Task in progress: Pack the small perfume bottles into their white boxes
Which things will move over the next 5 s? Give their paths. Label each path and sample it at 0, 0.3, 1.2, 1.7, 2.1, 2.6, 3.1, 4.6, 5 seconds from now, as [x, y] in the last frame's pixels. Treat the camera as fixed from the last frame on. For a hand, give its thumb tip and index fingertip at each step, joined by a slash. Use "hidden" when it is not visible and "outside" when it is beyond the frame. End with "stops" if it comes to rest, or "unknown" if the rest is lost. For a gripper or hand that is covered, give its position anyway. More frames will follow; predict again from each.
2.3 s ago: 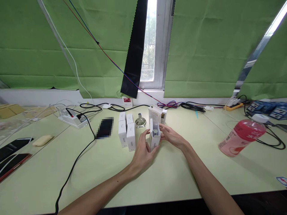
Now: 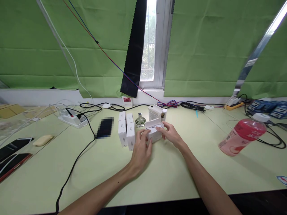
left hand: [150, 139]/[151, 131] [150, 138]/[151, 130] [150, 140]/[150, 129] [151, 141]/[150, 129] [151, 141]/[150, 129] [151, 141]/[148, 129] [151, 141]/[148, 129] [153, 143]/[147, 123] [153, 143]/[147, 123]
right hand: [156, 127]/[158, 129] [161, 123]/[157, 126] [160, 125]/[159, 126] [160, 125]/[158, 121] [161, 125]/[157, 125] [163, 125]/[157, 125] [161, 125]/[156, 125] [159, 127]/[156, 125] [159, 127]/[156, 124]

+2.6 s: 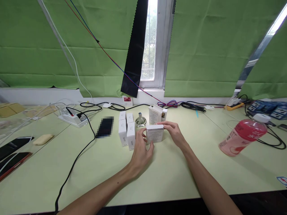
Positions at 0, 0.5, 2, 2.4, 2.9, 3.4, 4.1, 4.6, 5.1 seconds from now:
left hand: [151, 141]/[148, 129] [151, 141]/[148, 129] [153, 142]/[148, 123] [154, 143]/[148, 123] [154, 143]/[148, 124] [154, 143]/[149, 124] stops

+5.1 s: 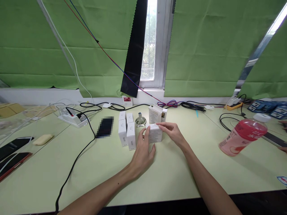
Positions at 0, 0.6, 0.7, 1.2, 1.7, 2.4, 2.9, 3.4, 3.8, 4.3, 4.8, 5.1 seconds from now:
white perfume box with green picture: [155, 133] [155, 133] [155, 133] [155, 132] [157, 131] [162, 128] [168, 127] [168, 124] [169, 123] [170, 122] stops
left hand: [154, 144]/[150, 125] [153, 143]/[151, 127] [153, 143]/[151, 127] [156, 147]/[155, 129] [159, 150]/[155, 128] [158, 148]/[154, 130] [157, 148]/[156, 133] [157, 148]/[157, 135] [158, 149]/[158, 136] [158, 149]/[158, 138] [157, 150]/[160, 141] [158, 150]/[161, 144]
right hand: [159, 126]/[156, 124] [159, 126]/[155, 123] [159, 125]/[154, 122] [161, 122]/[157, 123] [158, 126]/[158, 118] [157, 129]/[158, 117] [164, 127]/[166, 113] [165, 125]/[167, 114] [166, 123]/[169, 114] [168, 122]/[170, 114] [168, 123]/[170, 114] [167, 124]/[173, 113]

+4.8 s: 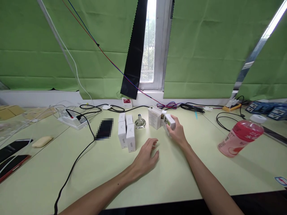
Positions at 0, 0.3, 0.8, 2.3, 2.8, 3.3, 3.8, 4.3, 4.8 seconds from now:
white perfume box with dark picture: [154, 118] [154, 118] [154, 118] [154, 118] [154, 118] [154, 118] [154, 118] [155, 119] [156, 125]
left hand: [157, 151]/[159, 143] [157, 152]/[160, 146] [157, 152]/[161, 147] [158, 153]/[161, 151] [158, 153]/[161, 151] [158, 153]/[161, 152] [158, 153]/[161, 152] [158, 153]/[161, 153] [156, 147]/[158, 142]
right hand: [167, 124]/[169, 115] [166, 125]/[172, 114] [168, 125]/[172, 115] [156, 129]/[154, 118] [157, 130]/[154, 119] [158, 129]/[154, 119] [157, 128]/[154, 121] [158, 127]/[154, 123] [162, 125]/[161, 130]

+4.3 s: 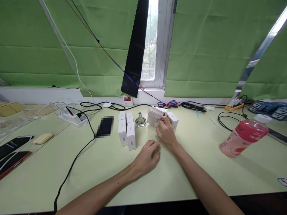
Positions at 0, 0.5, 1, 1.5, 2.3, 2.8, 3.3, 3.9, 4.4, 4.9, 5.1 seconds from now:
white perfume box with dark picture: [155, 118] [156, 124] [158, 129] [158, 131] [156, 132] stops
left hand: [158, 152]/[161, 151] [156, 146]/[159, 140] [155, 142]/[152, 131] [155, 141]/[154, 128] [150, 138]/[152, 134] [150, 136]/[151, 137] [151, 137]/[151, 137] [153, 138]/[154, 138] stops
right hand: [159, 126]/[155, 122] [162, 124]/[162, 129] [167, 123]/[168, 131] [168, 122]/[169, 131] [167, 124]/[167, 133] [165, 126]/[166, 133] [165, 127]/[165, 131] [165, 129]/[163, 127] [163, 131]/[159, 128] stops

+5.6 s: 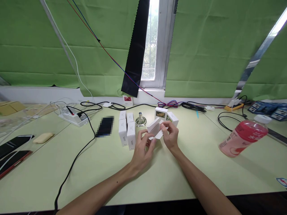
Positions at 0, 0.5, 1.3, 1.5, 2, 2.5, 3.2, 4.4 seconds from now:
white perfume box with dark picture: [155, 132] [155, 132] [156, 133] [156, 133] [157, 135] [159, 138] stops
left hand: [154, 139]/[156, 138] [151, 138]/[154, 130] [154, 138]/[153, 134] [157, 141]/[154, 134] [158, 144]/[155, 135] [160, 148]/[161, 133] [161, 150]/[162, 132] [158, 145]/[160, 131]

